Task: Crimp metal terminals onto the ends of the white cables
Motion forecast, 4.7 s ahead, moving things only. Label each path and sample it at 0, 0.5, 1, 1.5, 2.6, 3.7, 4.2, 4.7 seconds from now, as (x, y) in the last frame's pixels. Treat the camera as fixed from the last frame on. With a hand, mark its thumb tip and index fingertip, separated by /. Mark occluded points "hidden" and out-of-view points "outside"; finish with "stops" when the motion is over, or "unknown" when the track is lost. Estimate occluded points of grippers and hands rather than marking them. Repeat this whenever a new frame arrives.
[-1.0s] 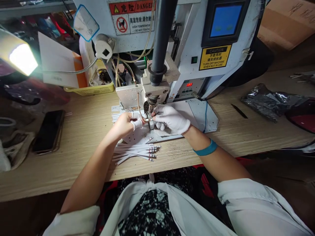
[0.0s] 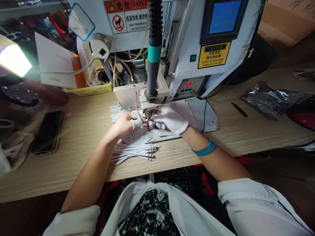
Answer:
white cable: hidden hidden (136, 122) (139, 121) (143, 121) stops
left hand: (147, 123)/(144, 126) (147, 123)/(140, 127) (138, 125)/(138, 126) (140, 122)/(139, 126) (147, 123)/(146, 125) (148, 123)/(144, 125) (146, 123)/(144, 125) (145, 123)/(144, 124)
right hand: (150, 119)/(150, 113) (152, 117)/(153, 113) (159, 120)/(158, 121) (152, 117)/(155, 115) (149, 119)/(151, 115) stops

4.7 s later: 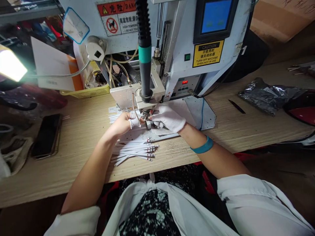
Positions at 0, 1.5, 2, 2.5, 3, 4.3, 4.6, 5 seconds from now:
small metal terminal: hidden (152, 114) (149, 117) stops
left hand: (143, 123)/(142, 124) (143, 127)/(136, 131) (142, 124)/(137, 126) (144, 123)/(143, 126) stops

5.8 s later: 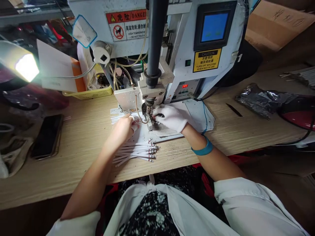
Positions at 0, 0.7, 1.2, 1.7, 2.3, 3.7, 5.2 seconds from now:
white cable: (135, 122) (138, 123) (142, 123) (143, 123) (143, 122) hidden hidden
left hand: (135, 124)/(135, 125) (138, 125)/(136, 129) (144, 125)/(137, 129) (148, 125)/(142, 127) (148, 124)/(142, 128) (134, 122)/(136, 123) (138, 126)/(140, 129)
right hand: (156, 115)/(152, 116) (153, 115)/(157, 116) (150, 121)/(151, 117) (149, 120)/(151, 117) (149, 120)/(151, 116) (157, 118)/(155, 118) (155, 112)/(153, 113)

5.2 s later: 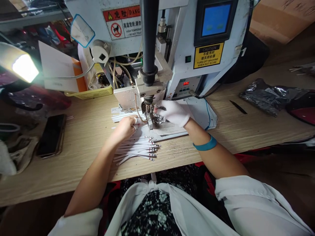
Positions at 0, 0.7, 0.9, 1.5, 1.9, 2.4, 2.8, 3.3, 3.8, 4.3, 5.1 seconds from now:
white cable: hidden hidden hidden hidden hidden hidden (135, 120) (135, 120) (140, 121) (141, 121) (143, 121)
small metal terminal: (155, 111) (150, 117) (149, 118) (150, 118) (149, 118) hidden hidden hidden hidden hidden hidden
small metal terminal: hidden hidden hidden hidden hidden hidden hidden hidden (156, 116) (151, 117) (149, 118)
left hand: (139, 124)/(141, 128) (145, 124)/(140, 128) (144, 124)/(139, 128) (145, 124)/(141, 127) (144, 124)/(142, 126) (145, 126)/(138, 129) (138, 125)/(138, 125) (135, 123)/(138, 124) (144, 122)/(141, 124) (143, 122)/(142, 126) (146, 123)/(143, 126)
right hand: (155, 110)/(153, 112) (150, 118)/(151, 115) (149, 119)/(150, 115) (150, 118)/(151, 115) (150, 118)/(151, 114) (156, 111)/(156, 109) (156, 113)/(152, 114) (158, 115)/(155, 116) (157, 116)/(155, 116) (149, 120)/(151, 117) (149, 119)/(152, 114)

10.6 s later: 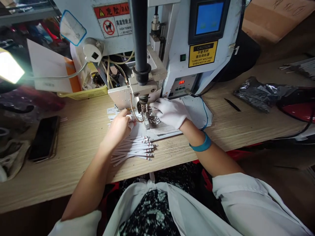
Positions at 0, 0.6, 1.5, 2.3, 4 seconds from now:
white cable: (131, 118) (133, 119) (139, 122) (140, 121) (122, 135)
left hand: (131, 123)/(134, 125) (131, 122)/(133, 124) (143, 123)/(139, 126) (145, 123)/(138, 125) (122, 142)/(128, 145)
right hand: (156, 110)/(151, 109) (154, 108)/(151, 108) (146, 118)/(147, 115) (146, 118)/(148, 114) (125, 139)/(124, 134)

